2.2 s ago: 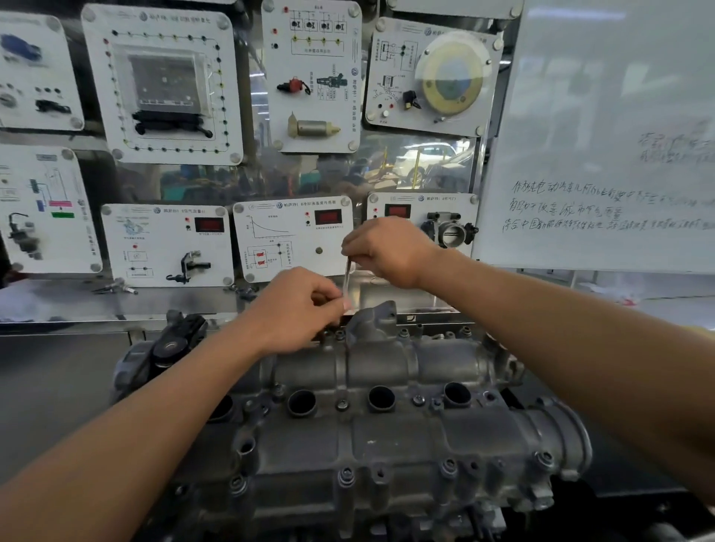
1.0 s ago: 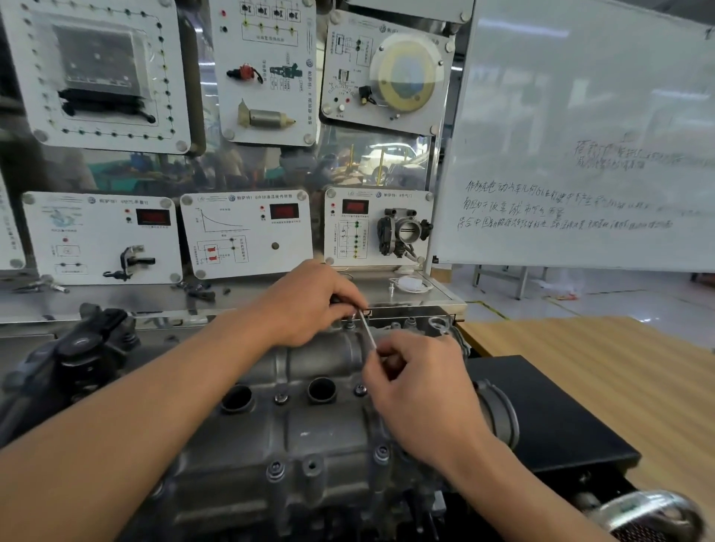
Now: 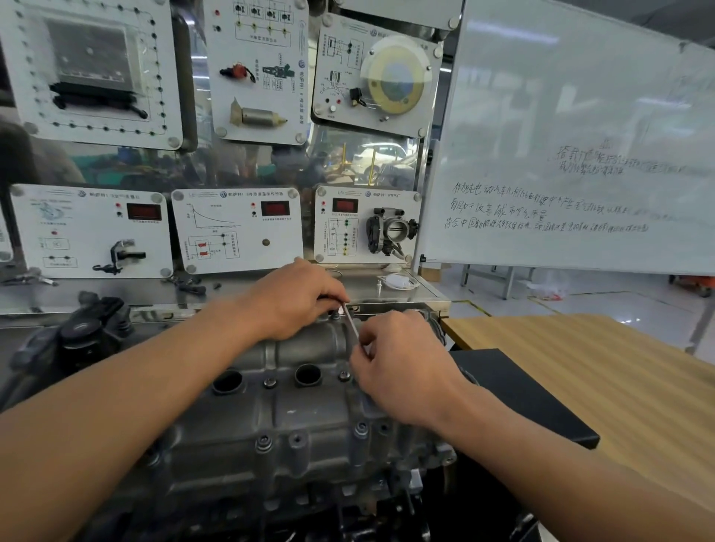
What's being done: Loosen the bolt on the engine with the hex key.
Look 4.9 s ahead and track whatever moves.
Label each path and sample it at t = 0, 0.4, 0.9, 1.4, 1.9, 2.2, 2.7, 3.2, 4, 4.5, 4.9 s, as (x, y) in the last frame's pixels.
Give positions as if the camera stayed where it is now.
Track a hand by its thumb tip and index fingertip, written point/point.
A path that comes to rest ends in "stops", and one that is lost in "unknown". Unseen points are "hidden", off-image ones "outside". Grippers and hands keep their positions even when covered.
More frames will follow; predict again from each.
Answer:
silver L-shaped hex key: (352, 326) (356, 329) (366, 320) (371, 307) (368, 294) (361, 281) (323, 268) (408, 279) (402, 323) (404, 325) (412, 321)
left hand: (340, 302)/(351, 299) (336, 301)/(342, 311) (340, 302)/(349, 309) (339, 304)/(349, 304) (342, 307)/(369, 278) (347, 307)/(371, 283) (345, 294)/(357, 284) (385, 283)/(407, 262) (391, 305)/(410, 301) (389, 304)/(418, 306) (395, 303)/(416, 305)
right hand: (353, 339)/(366, 358) (351, 342)/(370, 355) (381, 336)/(398, 344) (389, 313)/(379, 310) (385, 292)/(379, 297) (364, 279)/(357, 281) (326, 262)/(315, 263) (421, 290)/(430, 293) (402, 347)/(415, 362) (395, 353)/(410, 342) (412, 353)/(416, 336)

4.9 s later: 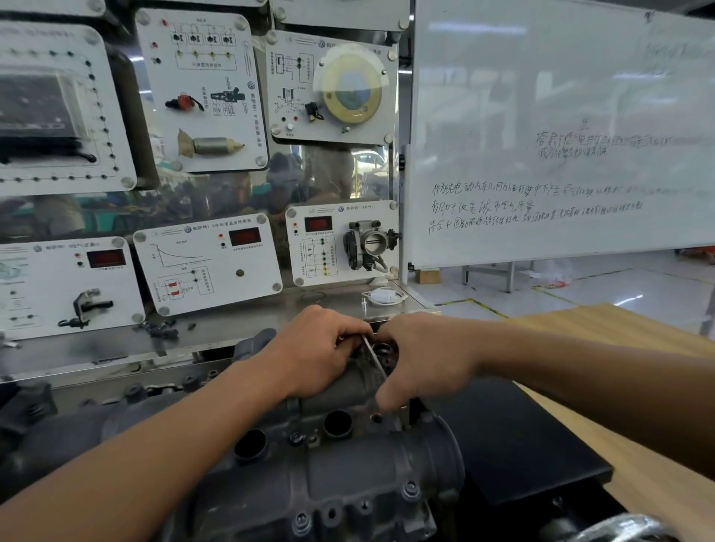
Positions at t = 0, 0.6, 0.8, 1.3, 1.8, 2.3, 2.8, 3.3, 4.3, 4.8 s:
silver L-shaped hex key: (375, 358) (393, 332) (390, 322) (358, 306) (294, 313) (294, 319) (293, 326) (292, 333) (308, 308) (362, 291)
left hand: (357, 337)/(382, 335) (362, 333)/(373, 340) (362, 332)/(366, 335) (362, 333)/(374, 319) (364, 333)/(368, 329) (274, 277)/(292, 274) (264, 305)/(284, 305) (276, 308)/(272, 338) (298, 307)/(314, 297) (359, 279)/(371, 269)
right hand: (373, 400)/(381, 376) (435, 345)/(391, 341) (421, 324)/(399, 318) (361, 292)/(341, 288) (302, 294)/(276, 306) (286, 314)/(281, 326) (293, 341)/(278, 340) (291, 337)/(303, 345) (316, 313)/(351, 328) (353, 319)/(366, 327)

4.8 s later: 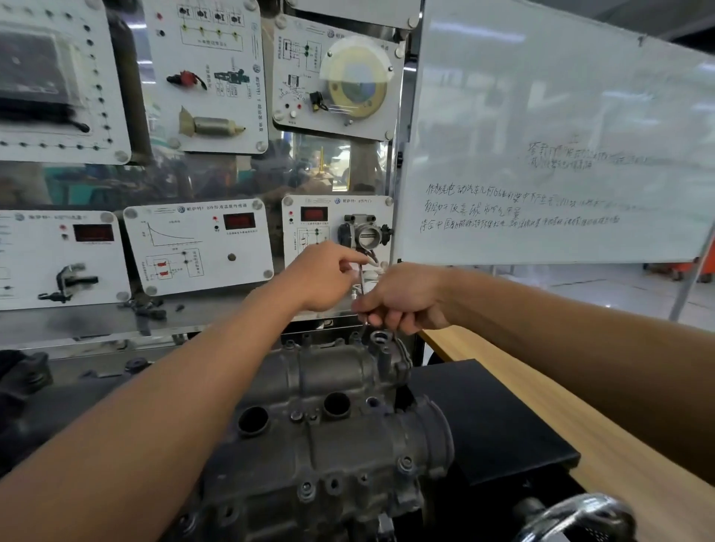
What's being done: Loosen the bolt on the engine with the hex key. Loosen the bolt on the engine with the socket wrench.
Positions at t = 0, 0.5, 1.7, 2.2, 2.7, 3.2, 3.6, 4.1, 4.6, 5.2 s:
silver L-shaped hex key: (362, 282) hidden hidden (319, 315) (329, 315) (309, 283) (271, 311) (679, 502) outside outside
left hand: (359, 269)/(371, 261) (381, 281)/(397, 271) (373, 280)/(366, 288) (314, 295)/(283, 324) (316, 309)/(310, 323) (299, 296)/(303, 301) (276, 323)/(293, 324) (649, 469)/(675, 478) outside outside
right hand: (353, 308)/(366, 315) (356, 308)/(362, 316) (351, 308)/(357, 319) (340, 314)/(356, 329) (339, 316)/(353, 333) (318, 269)/(330, 281) (258, 260)/(273, 269) (591, 382)/(611, 426) outside outside

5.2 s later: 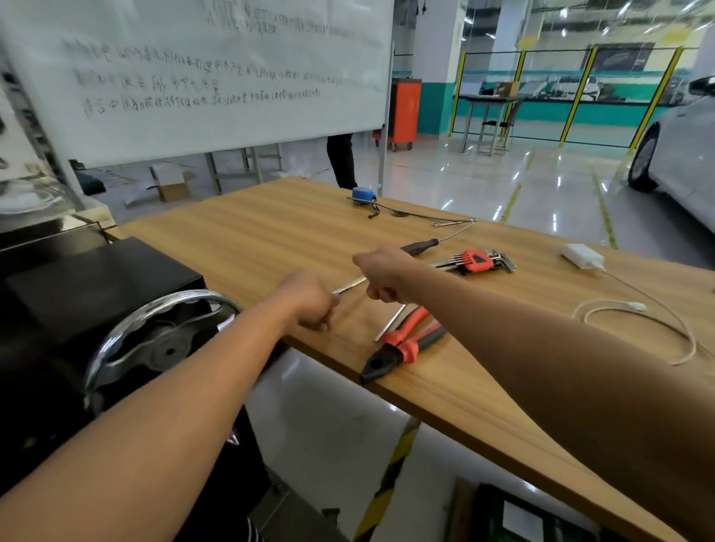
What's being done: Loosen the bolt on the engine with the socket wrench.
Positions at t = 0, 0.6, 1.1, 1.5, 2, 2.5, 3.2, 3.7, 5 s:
chrome socket extension bar with bit: (351, 286) (345, 309) (342, 314) (221, 223) outside outside outside outside outside
left hand: (335, 298)/(331, 310) (327, 339)/(309, 348) (328, 337)/(315, 349) (205, 243)/(218, 265) outside outside outside outside outside
right hand: (359, 256)/(364, 276) (377, 285)/(371, 271) (371, 274)/(370, 266) (223, 158)/(232, 209) outside outside outside outside outside

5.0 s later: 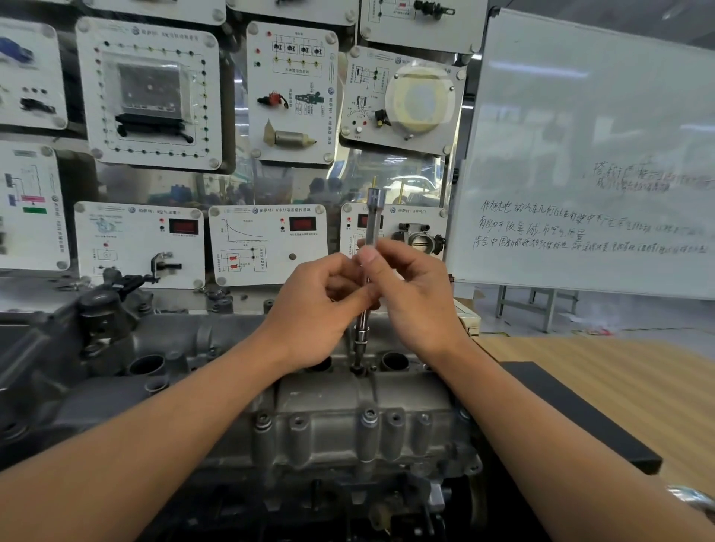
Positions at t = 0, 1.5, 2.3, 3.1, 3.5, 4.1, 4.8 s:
chrome socket extension bar with bit: (368, 277) (371, 278) (373, 280) (375, 278) (387, 279) (376, 278) (372, 275)
left hand: (376, 288)/(375, 283) (388, 296)/(364, 302) (375, 296)/(388, 291) (378, 291)/(394, 298) (388, 307)/(387, 301) (382, 294)/(399, 295) (384, 299)/(397, 293)
right hand: (363, 252)/(357, 256) (369, 259)/(361, 266) (370, 254)/(360, 266) (378, 254)/(366, 265) (363, 258)/(372, 268) (383, 251)/(367, 266) (370, 256)/(363, 257)

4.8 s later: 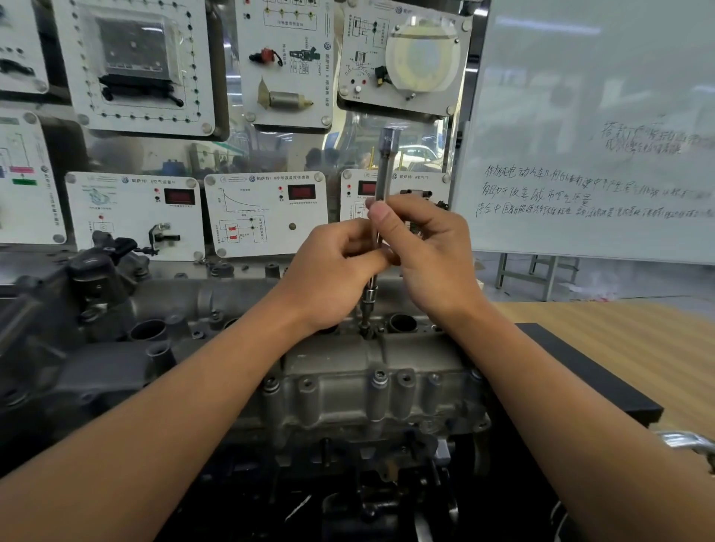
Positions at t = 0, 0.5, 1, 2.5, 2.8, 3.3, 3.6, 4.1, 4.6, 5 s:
chrome socket extension bar with bit: (378, 229) (399, 230) (376, 228) (369, 224) (382, 225) (373, 227) (370, 223) (370, 223) (369, 223) (380, 226)
left hand: (390, 254)/(403, 248) (401, 269)/(410, 242) (390, 253)/(397, 246) (382, 235)/(384, 242) (389, 245)/(390, 233) (381, 243)/(398, 235) (382, 252)/(368, 240) (381, 259)/(376, 244) (377, 249)/(394, 243) (388, 263)/(380, 245)
right hand: (374, 209)/(368, 211) (363, 219)/(377, 201) (376, 212)/(366, 209) (369, 198)/(361, 217) (361, 200)/(362, 196) (383, 198)/(361, 202) (352, 212)/(365, 211) (361, 208)/(360, 210) (376, 202)/(365, 226) (356, 215)/(377, 225)

